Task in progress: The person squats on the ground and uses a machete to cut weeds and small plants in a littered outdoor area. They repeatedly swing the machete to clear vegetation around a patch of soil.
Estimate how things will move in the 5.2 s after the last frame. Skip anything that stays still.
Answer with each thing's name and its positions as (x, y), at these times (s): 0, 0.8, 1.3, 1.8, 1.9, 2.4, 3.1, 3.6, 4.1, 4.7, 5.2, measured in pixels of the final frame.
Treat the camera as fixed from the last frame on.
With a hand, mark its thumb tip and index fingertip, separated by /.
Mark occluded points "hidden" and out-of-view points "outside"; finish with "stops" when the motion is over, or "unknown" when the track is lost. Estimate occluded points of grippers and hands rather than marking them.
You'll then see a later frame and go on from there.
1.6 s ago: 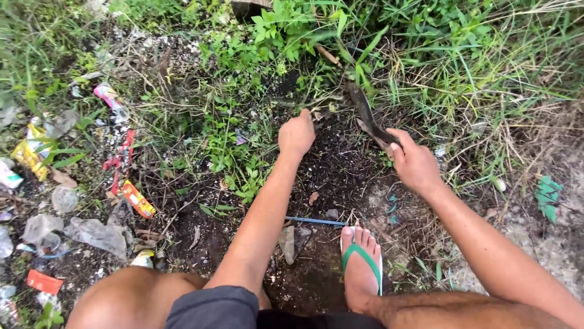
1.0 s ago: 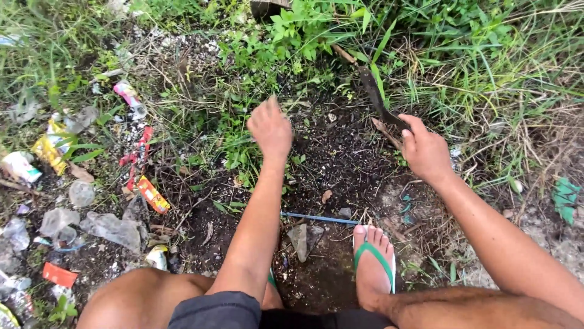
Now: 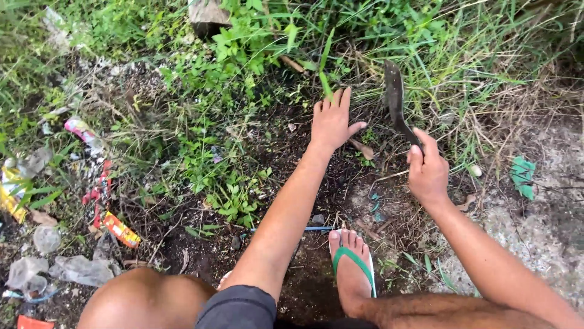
dark curved machete: (396, 104) (387, 123) (380, 114) (370, 132) (372, 123) (370, 107) (392, 108) (372, 91) (359, 102) (365, 91) (348, 99)
tuft of long grass: hidden hidden hidden hidden hidden (351, 91) (354, 88) (337, 91) (329, 92) (316, 121) (260, 124)
left hand: (364, 124)/(347, 88) (356, 115)/(355, 129) (361, 121)/(356, 134) (350, 134)/(341, 146) (325, 143)/(322, 150) (314, 125)/(300, 105) (360, 100)/(348, 99) (330, 105)/(338, 111) (335, 116)/(333, 122) (300, 140)/(304, 145) (253, 139)/(258, 144)
right hand: (414, 146)/(412, 128) (405, 160)/(399, 139) (400, 151)/(393, 134) (396, 168)/(384, 149) (396, 162)/(390, 146) (392, 146)/(386, 128) (405, 148)/(403, 129) (396, 128)/(388, 111) (379, 128)/(368, 117) (388, 130)/(381, 114) (373, 138)/(366, 119)

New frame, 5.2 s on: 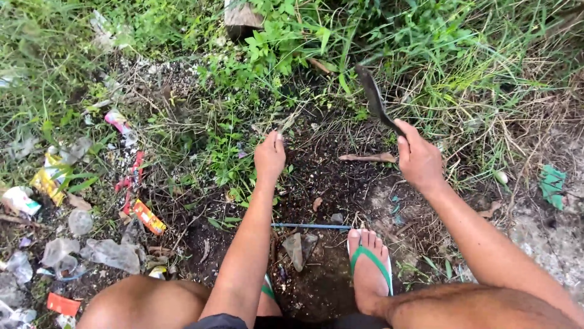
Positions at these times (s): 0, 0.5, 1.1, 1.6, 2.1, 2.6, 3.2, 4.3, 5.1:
dark curved machete: (375, 101) (354, 115) (359, 110) (400, 118) (386, 114) (365, 100) (393, 93) (361, 114) (308, 112)
left hand: (279, 138)/(283, 142) (325, 133)/(316, 102) (255, 122)/(258, 104) (371, 124)/(381, 113) (337, 101)/(337, 99) (336, 109)/(336, 108) (350, 114)/(379, 92) (243, 139)/(245, 141) (223, 118)/(222, 116)
right hand: (398, 140)/(392, 121) (378, 147)/(372, 130) (381, 146)/(375, 127) (416, 155)/(414, 136) (410, 150)/(403, 132) (389, 128)/(381, 118) (415, 127)/(412, 109) (392, 147)/(384, 129) (335, 146)/(326, 128)

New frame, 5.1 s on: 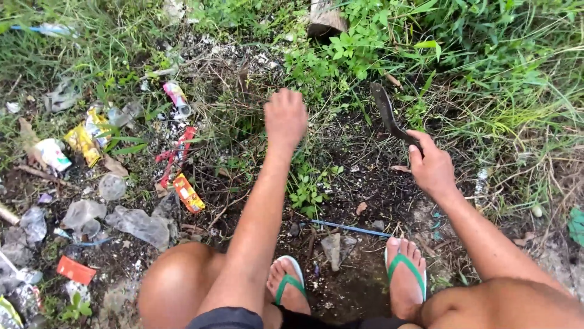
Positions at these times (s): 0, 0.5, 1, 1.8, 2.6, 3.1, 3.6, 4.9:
dark curved machete: (388, 115) (392, 108) (361, 76) (354, 88) (381, 39) (391, 36) (359, 58) (397, 90)
bunch of leafy green weeds: (315, 66) (315, 66) (315, 66) (346, 62) (339, 76) (335, 80) (289, 90) (331, 78)
left hand: (299, 106)/(297, 104) (330, 126)/(330, 122) (327, 104)/(323, 97) (317, 105)/(309, 104) (312, 102)/(306, 110) (304, 102)/(301, 109) (279, 110)/(274, 113) (379, 74)/(377, 51)
right hand: (409, 151)/(402, 132) (410, 140)/(407, 121) (372, 106)/(370, 92) (373, 114)/(364, 101) (388, 93)/(389, 74) (389, 87)/(391, 68) (372, 98)/(369, 80) (405, 125)/(405, 108)

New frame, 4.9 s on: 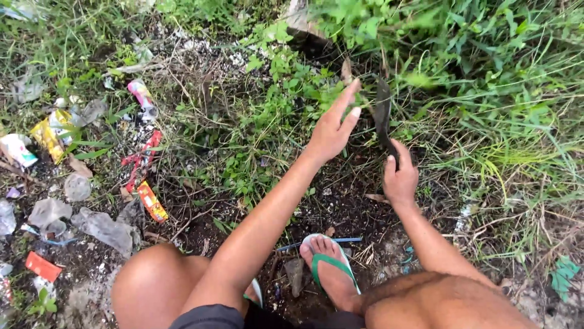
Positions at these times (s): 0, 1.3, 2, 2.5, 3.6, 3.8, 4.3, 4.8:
dark curved machete: (382, 117) (407, 124) (386, 117) (365, 107) (337, 115) (349, 100) (372, 112) (368, 120)
bunch of leafy green weeds: (306, 96) (306, 96) (330, 106) (318, 107) (315, 110) (309, 114) (287, 113) (309, 102)
left hand: (354, 109)/(356, 80) (374, 125)/(367, 127) (323, 109)/(321, 127) (289, 110)/(295, 121) (294, 117)/(297, 120) (282, 117)/(284, 121) (365, 137)/(339, 100) (320, 126)/(321, 126)
right hand: (388, 157)/(389, 139) (407, 166)/(411, 148) (391, 154)/(390, 135) (373, 155)/(372, 138) (346, 149)/(342, 133) (359, 144)/(356, 126) (381, 155)/(381, 136) (376, 157)/(375, 140)

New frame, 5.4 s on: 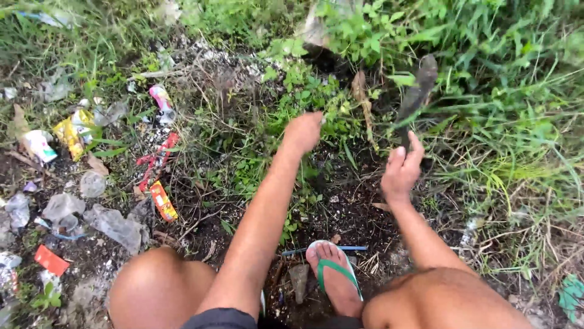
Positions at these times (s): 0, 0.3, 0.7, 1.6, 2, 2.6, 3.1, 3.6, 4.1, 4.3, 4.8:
dark curved machete: (414, 99) (361, 108) (325, 134) (352, 117) (328, 122) (302, 156) (350, 122) (349, 119) (349, 111) (353, 118) (359, 111)
bunch of leafy green weeds: (315, 105) (292, 116) (278, 120) (281, 118) (264, 111) (259, 117) (262, 137) (268, 126) (263, 122) stops
left hand: (316, 127)/(321, 130) (278, 141)/(284, 140) (271, 131)/(274, 131) (306, 123)/(305, 125) (292, 128)/(294, 130) (281, 145)/(277, 125) (318, 149)/(317, 128) (293, 138)/(291, 137) (297, 119)/(290, 110) (333, 115)/(318, 108) (320, 122)/(325, 118)
right hand: (404, 146)/(408, 129) (370, 153)/(369, 136) (337, 165)/(333, 147) (365, 154)/(361, 138) (337, 154)/(334, 139) (315, 173)/(307, 161) (359, 160)/(359, 145) (358, 157)/(357, 142) (359, 148)/(357, 133) (362, 155)/(362, 139) (371, 149)/(370, 135)

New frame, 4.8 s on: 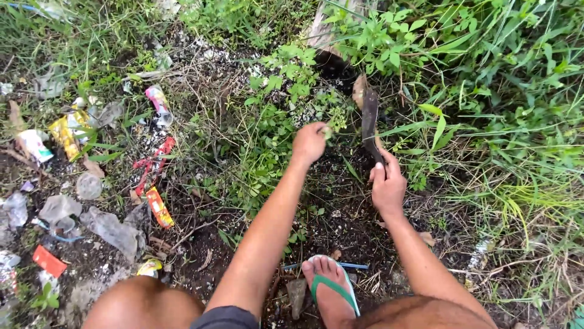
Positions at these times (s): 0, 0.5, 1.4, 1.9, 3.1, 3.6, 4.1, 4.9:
dark curved machete: (370, 124) (362, 116) (329, 102) (313, 109) (322, 144) (347, 145) (347, 132) (292, 159)
bunch of leafy green weeds: (272, 133) (272, 133) (280, 126) (277, 139) (250, 157) (272, 146) (285, 135) (252, 153)
left hand: (327, 133)/(333, 129) (309, 136)/(315, 132) (295, 128)/(297, 130) (281, 151)/(286, 153) (246, 167)/(241, 159) (323, 151)/(301, 129) (311, 148)/(308, 148) (255, 159)/(262, 165)
right hand: (380, 166)/(380, 150) (371, 159)/(370, 141) (343, 145)/(340, 126) (334, 155)/(327, 138) (334, 177)/(333, 161) (359, 179)/(359, 163) (358, 171)/(357, 154) (319, 188)/(309, 173)

